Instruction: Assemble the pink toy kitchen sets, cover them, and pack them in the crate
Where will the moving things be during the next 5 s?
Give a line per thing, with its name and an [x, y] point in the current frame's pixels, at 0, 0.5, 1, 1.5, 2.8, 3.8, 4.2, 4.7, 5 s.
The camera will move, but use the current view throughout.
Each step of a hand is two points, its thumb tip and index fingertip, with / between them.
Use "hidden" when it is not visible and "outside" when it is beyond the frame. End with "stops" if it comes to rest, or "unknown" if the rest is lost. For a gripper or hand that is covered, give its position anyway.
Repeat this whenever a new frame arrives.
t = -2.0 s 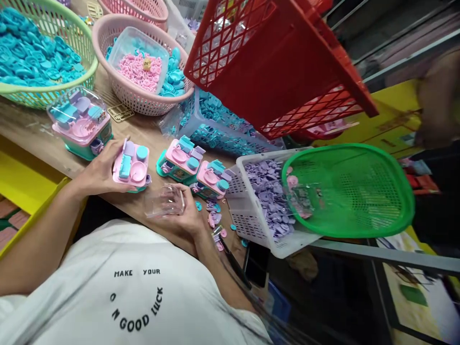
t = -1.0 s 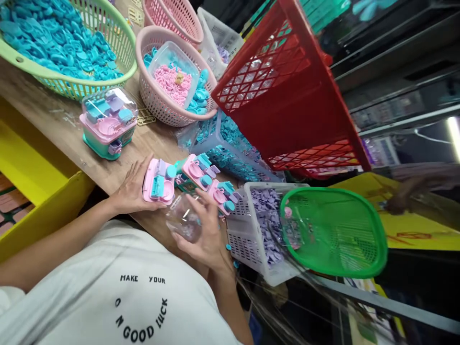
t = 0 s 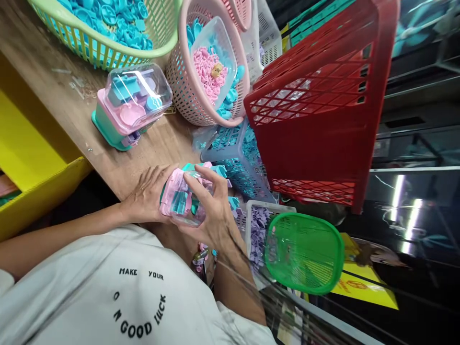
right hand: [174, 216]/[182, 174] [174, 216]/[178, 174] [173, 216]/[173, 176] [172, 219]/[171, 179] [173, 217]/[164, 175] [177, 216]/[176, 167] [175, 217]/[169, 172] stops

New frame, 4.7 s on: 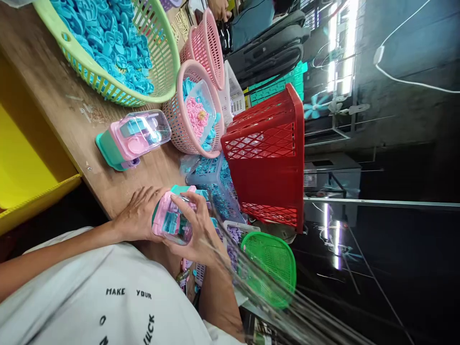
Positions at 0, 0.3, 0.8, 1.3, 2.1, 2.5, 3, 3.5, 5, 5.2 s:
pink toy kitchen set: [169, 217] [169, 217] [168, 217] [168, 217] [167, 218] [163, 213] [171, 161] [180, 160] stops
pink toy kitchen set: hidden hidden hidden hidden hidden hidden [211, 208] [223, 211] [187, 227] [181, 225]
clear plastic cover: [177, 218] [177, 218] [176, 218] [175, 218] [175, 219] [169, 215] [182, 154] [193, 156] stops
clear plastic cover: hidden hidden hidden hidden hidden hidden hidden [270, 270] [229, 254] [213, 243]
left hand: [169, 240]/[171, 192] [167, 239]/[169, 193] [167, 237]/[172, 193] [166, 236]/[172, 191] [166, 236]/[171, 192] [163, 235]/[166, 186] [167, 204]/[172, 169] [227, 242]/[261, 251] [188, 252]/[205, 201] [177, 249]/[197, 200]
right hand: [166, 238]/[169, 197] [164, 238]/[169, 197] [167, 238]/[166, 196] [169, 237]/[161, 197] [168, 241]/[163, 196] [156, 238]/[168, 191] [165, 155]/[198, 139] [253, 242]/[263, 240] [205, 266]/[240, 227] [189, 258]/[223, 218]

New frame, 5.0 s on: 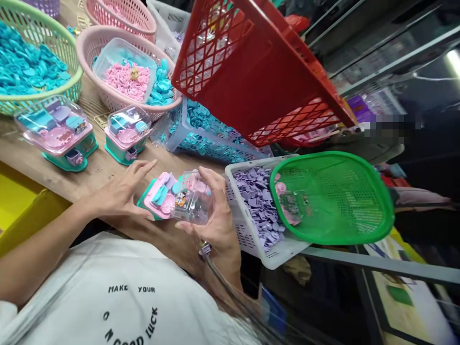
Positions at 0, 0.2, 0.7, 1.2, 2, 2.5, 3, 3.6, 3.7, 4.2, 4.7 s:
pink toy kitchen set: [160, 196] [163, 198] [171, 202] [170, 201] [172, 202] [176, 203] stops
clear plastic cover: [193, 202] [176, 200] [177, 201] [193, 194] [180, 201] stops
left hand: [157, 218]/[160, 163] [156, 220]/[163, 166] [164, 225]/[170, 174] [166, 225]/[170, 176] [168, 222]/[169, 180] [170, 221]/[169, 181] [170, 217]/[169, 180] stops
right hand: [170, 224]/[197, 168] [153, 222]/[167, 169] [177, 223]/[157, 184] [179, 207]/[175, 173] [164, 223]/[163, 176] [163, 217]/[158, 175] [166, 216]/[155, 177] [165, 218]/[156, 176] [165, 216]/[153, 177] stops

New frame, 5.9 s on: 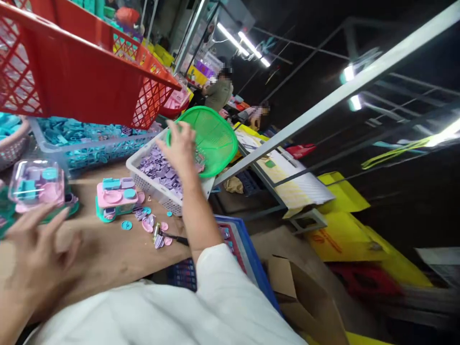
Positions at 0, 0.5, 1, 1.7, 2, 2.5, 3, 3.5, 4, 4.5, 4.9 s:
pink toy kitchen set: [119, 198] [108, 192] [99, 193] [91, 202] [91, 202] [91, 202] [96, 197] [101, 208] [110, 207] stops
clear plastic cover: hidden [200, 146] [124, 247] [124, 245] [89, 238] [106, 262] [116, 260] [138, 234] [110, 205] [107, 203] [103, 204]
clear plastic cover: hidden [201, 142] [126, 244] [134, 238] [193, 170] hidden hidden hidden hidden hidden hidden
right hand: [153, 144]/[164, 127] [189, 150]/[202, 131] [121, 270]/[121, 218] [131, 266]/[117, 219] [177, 182]/[189, 153] [115, 301]/[81, 244] [138, 277]/[100, 253] [150, 254]/[121, 210] [123, 220]/[89, 187] [113, 228]/[90, 186] [110, 224]/[82, 189]

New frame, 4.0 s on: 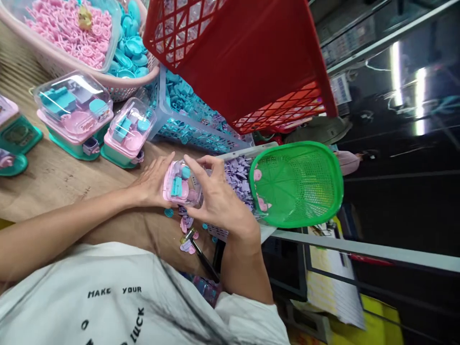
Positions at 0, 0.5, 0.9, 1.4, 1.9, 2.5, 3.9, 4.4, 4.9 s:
pink toy kitchen set: [178, 183] [176, 183] [177, 185] [178, 186] [177, 186] [177, 187] hidden hidden [165, 247]
clear plastic cover: [187, 185] [187, 186] [188, 187] [188, 188] [188, 188] [187, 188] hidden hidden [177, 226]
left hand: [175, 207]/[175, 153] [178, 206]/[172, 153] [177, 204]/[173, 155] [175, 202]/[174, 162] [172, 203]/[171, 158] [171, 202]/[173, 165] unknown
right hand: [186, 204]/[183, 156] [171, 204]/[178, 154] [172, 199]/[171, 153] [172, 199]/[167, 156] [172, 202]/[170, 158] [171, 202]/[167, 158] unknown

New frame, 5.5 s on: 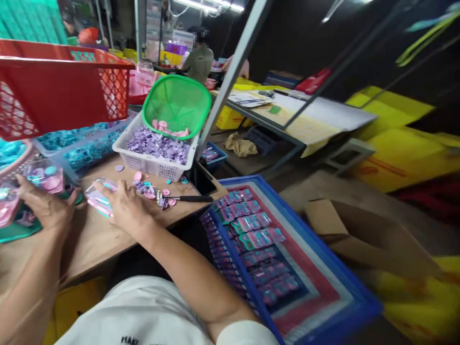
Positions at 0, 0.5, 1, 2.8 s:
pink toy kitchen set: [52, 186] hidden hidden [262, 232]
pink toy kitchen set: [103, 198] [218, 227] [279, 242] [294, 224]
clear plastic cover: [46, 174] hidden hidden [270, 229]
clear plastic cover: [101, 193] [220, 224] [282, 241] [296, 223]

